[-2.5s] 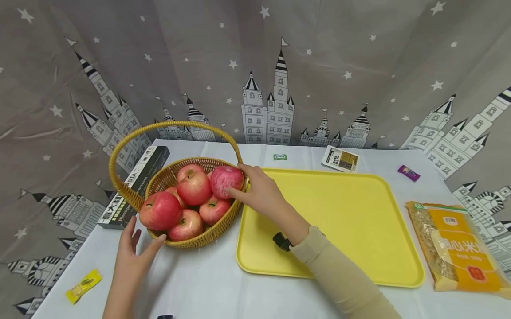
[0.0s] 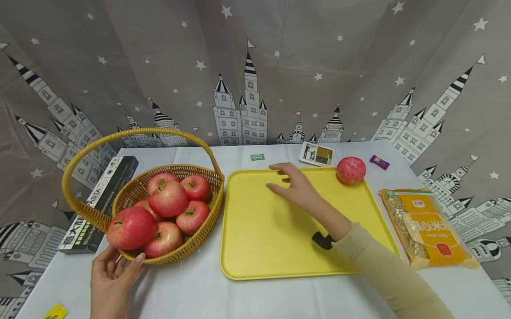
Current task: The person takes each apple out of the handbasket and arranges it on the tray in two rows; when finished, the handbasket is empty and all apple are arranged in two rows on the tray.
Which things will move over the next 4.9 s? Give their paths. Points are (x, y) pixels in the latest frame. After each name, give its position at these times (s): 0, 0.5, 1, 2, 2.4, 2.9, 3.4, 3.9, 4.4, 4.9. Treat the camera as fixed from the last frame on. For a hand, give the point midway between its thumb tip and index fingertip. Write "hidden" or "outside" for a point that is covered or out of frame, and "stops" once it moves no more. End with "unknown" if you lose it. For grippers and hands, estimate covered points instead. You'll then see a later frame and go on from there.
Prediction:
red-yellow apple: (168, 198) (167, 198) (181, 191) (311, 171) stops
red apple: (131, 228) (131, 228) (131, 228) (131, 228) (131, 228) (131, 228) (131, 228) (128, 228) (217, 188) (279, 174)
right hand: (259, 176) (156, 195) (168, 189) (301, 169) (299, 166) (238, 178) (143, 216) (120, 228) (209, 187) (269, 172)

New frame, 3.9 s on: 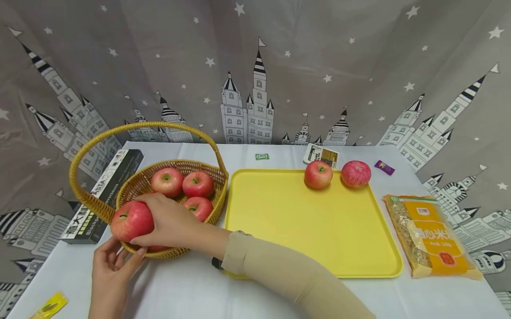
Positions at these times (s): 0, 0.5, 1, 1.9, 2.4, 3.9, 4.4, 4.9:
red apple: (132, 222) (222, 185) (284, 174) stops
red apple: (197, 210) (197, 210) (197, 210) (197, 210) (195, 214) (240, 175) stops
right hand: (125, 221) (214, 184) (273, 172) (234, 177) (184, 209) (230, 173) (222, 175) (185, 189)

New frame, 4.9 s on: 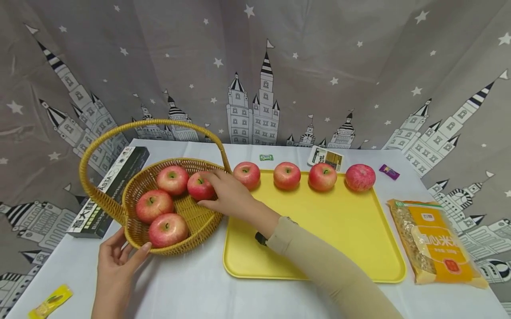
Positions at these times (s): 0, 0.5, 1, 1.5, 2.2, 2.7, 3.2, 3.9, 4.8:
red apple: (201, 186) (199, 185) (209, 186) (352, 195) (373, 213) (378, 213) stops
red-yellow apple: (168, 230) (168, 230) (168, 230) (168, 230) (168, 230) (168, 230) (166, 231) hidden (327, 207)
right hand: (191, 187) (185, 185) (197, 184) (334, 192) (358, 204) (302, 193) (160, 217) unknown

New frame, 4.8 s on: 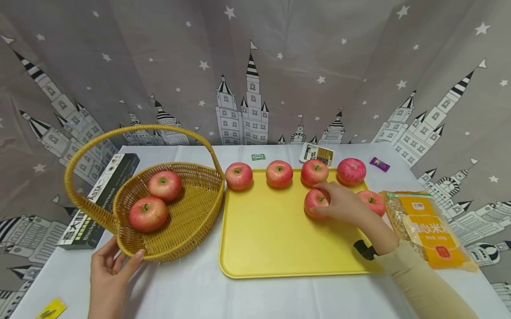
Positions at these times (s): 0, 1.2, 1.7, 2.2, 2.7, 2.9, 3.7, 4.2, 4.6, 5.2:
red-yellow apple: (148, 214) (145, 215) (145, 222) (220, 192) (278, 209) stops
red-yellow apple: (164, 186) (164, 186) (164, 186) (164, 186) (164, 186) (164, 186) (164, 186) (163, 185) (161, 195) (238, 200)
right hand: (302, 198) (136, 216) (139, 220) (212, 193) (268, 204) (268, 204) (189, 187) (153, 183) (151, 193) (222, 195)

